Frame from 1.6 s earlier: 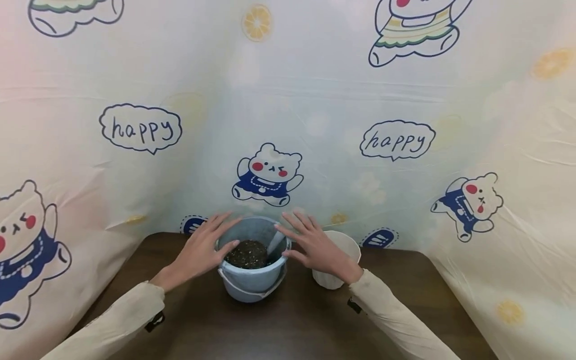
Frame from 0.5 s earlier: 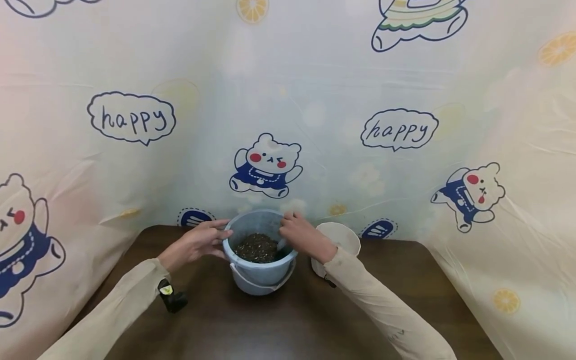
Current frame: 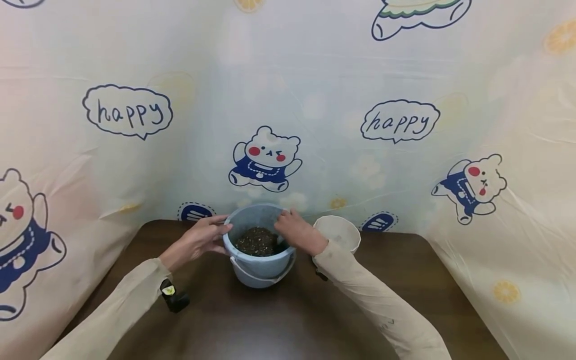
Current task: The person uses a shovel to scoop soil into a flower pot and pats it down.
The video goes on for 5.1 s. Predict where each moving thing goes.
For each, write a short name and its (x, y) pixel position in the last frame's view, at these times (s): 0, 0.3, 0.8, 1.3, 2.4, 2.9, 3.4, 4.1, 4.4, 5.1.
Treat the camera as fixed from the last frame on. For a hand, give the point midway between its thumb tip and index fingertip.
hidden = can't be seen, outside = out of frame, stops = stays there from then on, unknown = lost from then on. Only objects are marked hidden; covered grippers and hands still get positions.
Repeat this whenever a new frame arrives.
small light blue shovel: (279, 240) (281, 238) (281, 237) (281, 235) (286, 225) (298, 222) (308, 218) (332, 214) (340, 215) (354, 221)
right hand: (275, 231) (278, 230) (282, 230) (285, 227) (292, 224) (306, 222) (315, 218) (340, 214) (348, 215) (361, 222)

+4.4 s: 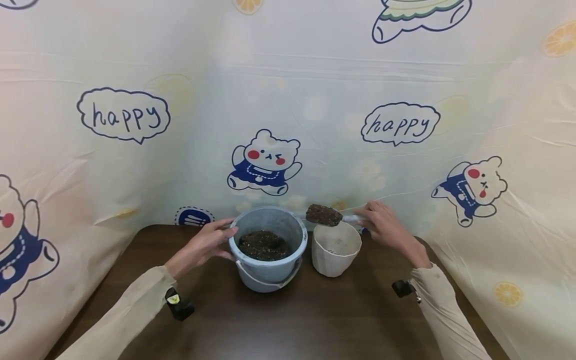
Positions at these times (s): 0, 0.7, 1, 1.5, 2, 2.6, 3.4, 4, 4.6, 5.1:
small light blue shovel: (341, 218) (355, 224) (359, 229) (357, 234) (357, 236) (353, 237) (357, 227) (349, 206) (311, 211) (283, 225)
right hand: (349, 218) (363, 225) (367, 228) (364, 234) (362, 235) (361, 233) (367, 221) (366, 205) (326, 207) (288, 217)

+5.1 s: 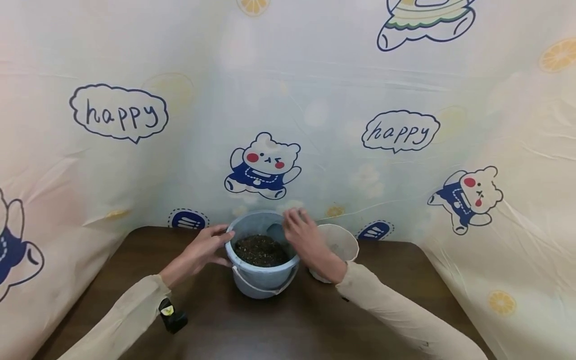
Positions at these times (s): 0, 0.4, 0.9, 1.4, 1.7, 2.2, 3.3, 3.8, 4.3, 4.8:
small light blue shovel: (282, 230) (272, 234) (275, 238) (273, 237) (268, 237) (271, 238) (270, 241) (271, 240) (278, 233) (286, 231)
right hand: (287, 222) (272, 220) (278, 228) (272, 233) (267, 232) (271, 238) (270, 237) (275, 234) (283, 229) (290, 229)

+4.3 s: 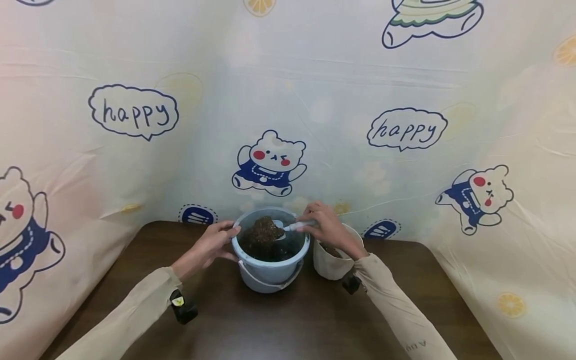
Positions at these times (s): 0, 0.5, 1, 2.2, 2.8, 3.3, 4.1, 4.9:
small light blue shovel: (283, 229) (290, 227) (302, 228) (354, 228) (359, 236) (357, 227) (297, 233) (284, 243)
right hand: (288, 226) (295, 225) (307, 228) (361, 230) (372, 230) (364, 228) (300, 227) (286, 235)

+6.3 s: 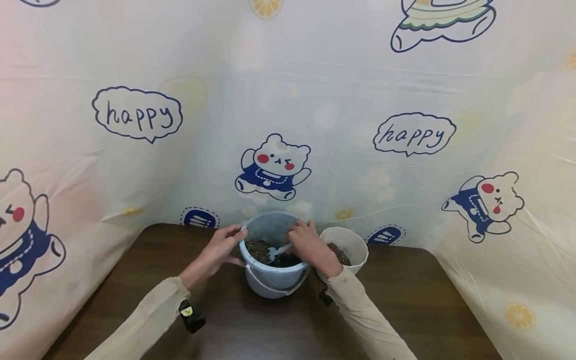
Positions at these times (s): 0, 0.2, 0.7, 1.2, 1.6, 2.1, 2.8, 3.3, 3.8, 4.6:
small light blue shovel: (277, 251) (277, 251) (277, 249) (280, 247) (283, 245) (290, 243) (312, 235) (335, 231) (355, 233) (364, 232)
right hand: (276, 250) (275, 249) (274, 246) (279, 244) (285, 243) (294, 241) (318, 237) (342, 236) (364, 237) (374, 231)

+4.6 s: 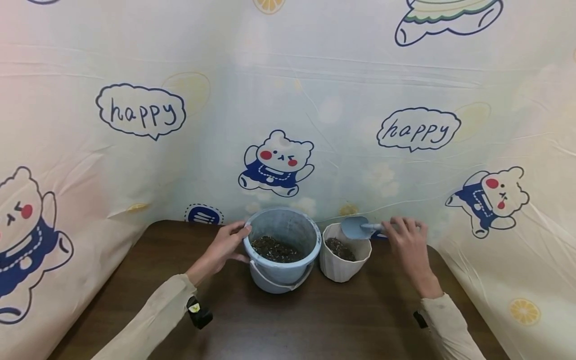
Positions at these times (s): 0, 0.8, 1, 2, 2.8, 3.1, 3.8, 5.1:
small light blue shovel: (367, 228) (332, 218) (314, 224) (293, 241) (285, 247) (284, 250) (284, 251) (290, 244)
right hand: (377, 227) (343, 221) (323, 224) (298, 230) (286, 241) (285, 244) (281, 246) (291, 241)

